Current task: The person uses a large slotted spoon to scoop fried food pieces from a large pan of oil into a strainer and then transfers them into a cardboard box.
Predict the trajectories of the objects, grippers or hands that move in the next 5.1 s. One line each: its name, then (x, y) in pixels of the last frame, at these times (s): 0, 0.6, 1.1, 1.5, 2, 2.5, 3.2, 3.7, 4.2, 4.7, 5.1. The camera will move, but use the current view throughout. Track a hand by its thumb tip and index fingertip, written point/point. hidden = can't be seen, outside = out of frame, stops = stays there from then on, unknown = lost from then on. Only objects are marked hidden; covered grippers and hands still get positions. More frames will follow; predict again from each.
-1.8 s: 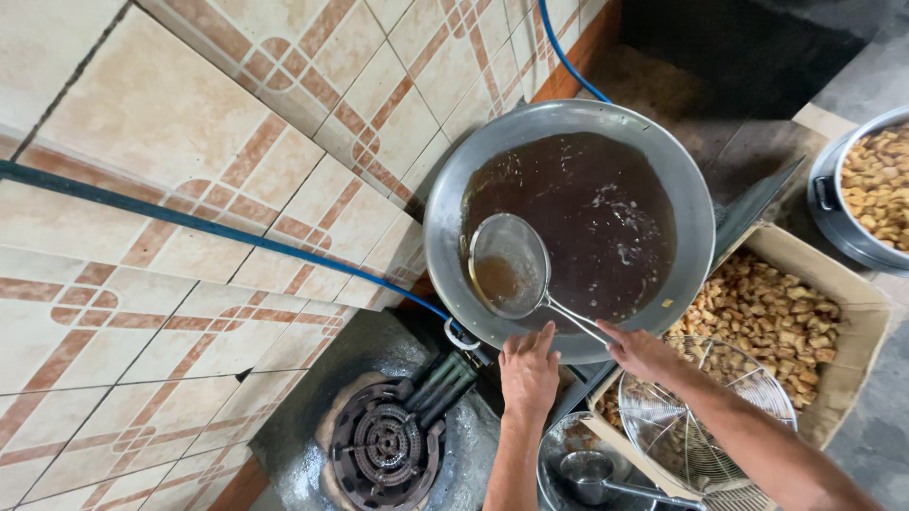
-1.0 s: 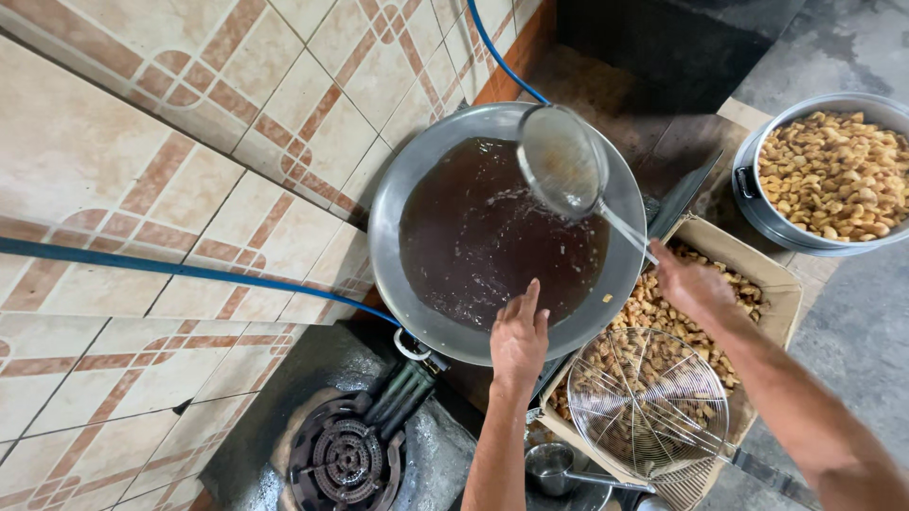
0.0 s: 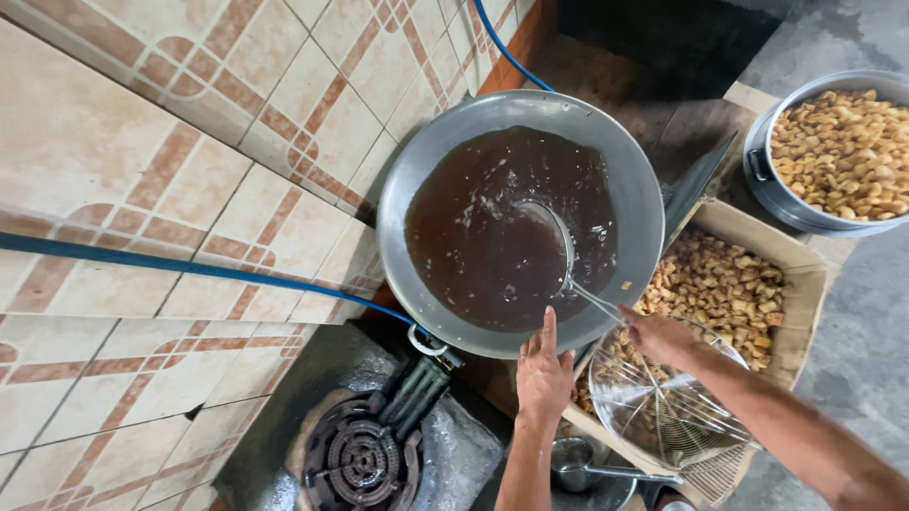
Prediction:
round fine-mesh metal skimmer with wire handle: (543, 238) (465, 254) (471, 209) (586, 126) (554, 159) (495, 228) (477, 281) (514, 287) (523, 303) (536, 308) (545, 302)
left hand: (571, 354)/(546, 309) (510, 369)/(488, 330) (513, 348)/(488, 307) (548, 334)/(525, 294) (547, 331)/(524, 292) (511, 363)/(488, 323) (540, 424)/(517, 384) (582, 440)/(575, 414) (601, 439)/(592, 425) (615, 437)/(613, 432) (623, 438)/(623, 438)
right hand: (635, 332)/(624, 307) (518, 354)/(522, 329) (537, 320)/(537, 291) (656, 246)/(657, 222) (626, 245)/(620, 217) (550, 313)/(546, 288) (556, 395)/(555, 363) (591, 436)/(593, 404) (612, 457)/(611, 424) (629, 469)/(630, 433) (641, 472)/(639, 437)

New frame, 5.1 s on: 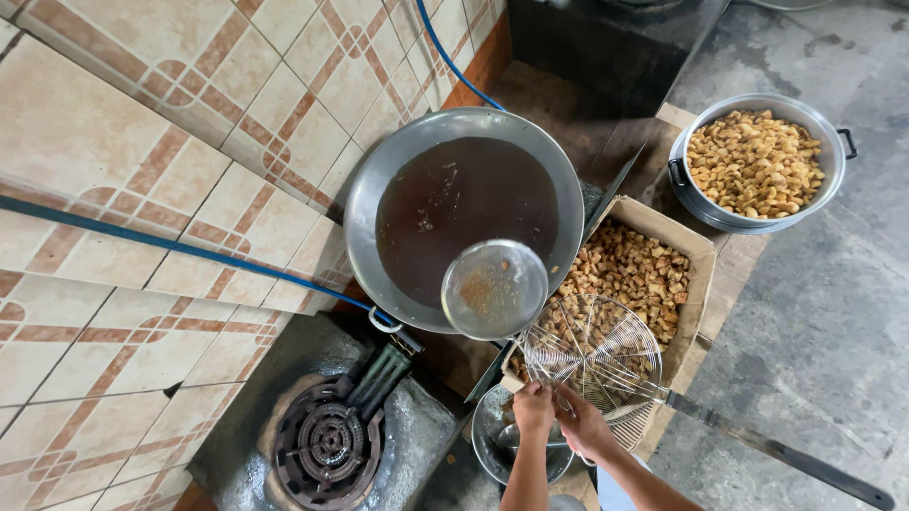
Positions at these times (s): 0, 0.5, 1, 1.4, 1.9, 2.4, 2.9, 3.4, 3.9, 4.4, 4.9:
round fine-mesh metal skimmer with wire handle: (496, 291) (492, 295) (495, 291) (488, 298) (495, 423) (513, 453) (502, 415) (506, 417) (506, 417) (506, 417) hidden
left hand: (547, 385)/(548, 388) (550, 388)/(545, 387) (552, 387)/(552, 388) (553, 420)/(557, 421) outside outside (539, 482)/(535, 478) (537, 481)/(519, 472) outside/(540, 509) outside outside/(848, 485)
right hand: (556, 406)/(558, 383) (558, 412)/(558, 389) (562, 409)/(560, 387) (562, 448)/(560, 417) outside outside (545, 483)/(541, 467) (550, 477)/(549, 451) (582, 509)/(583, 471) outside outside

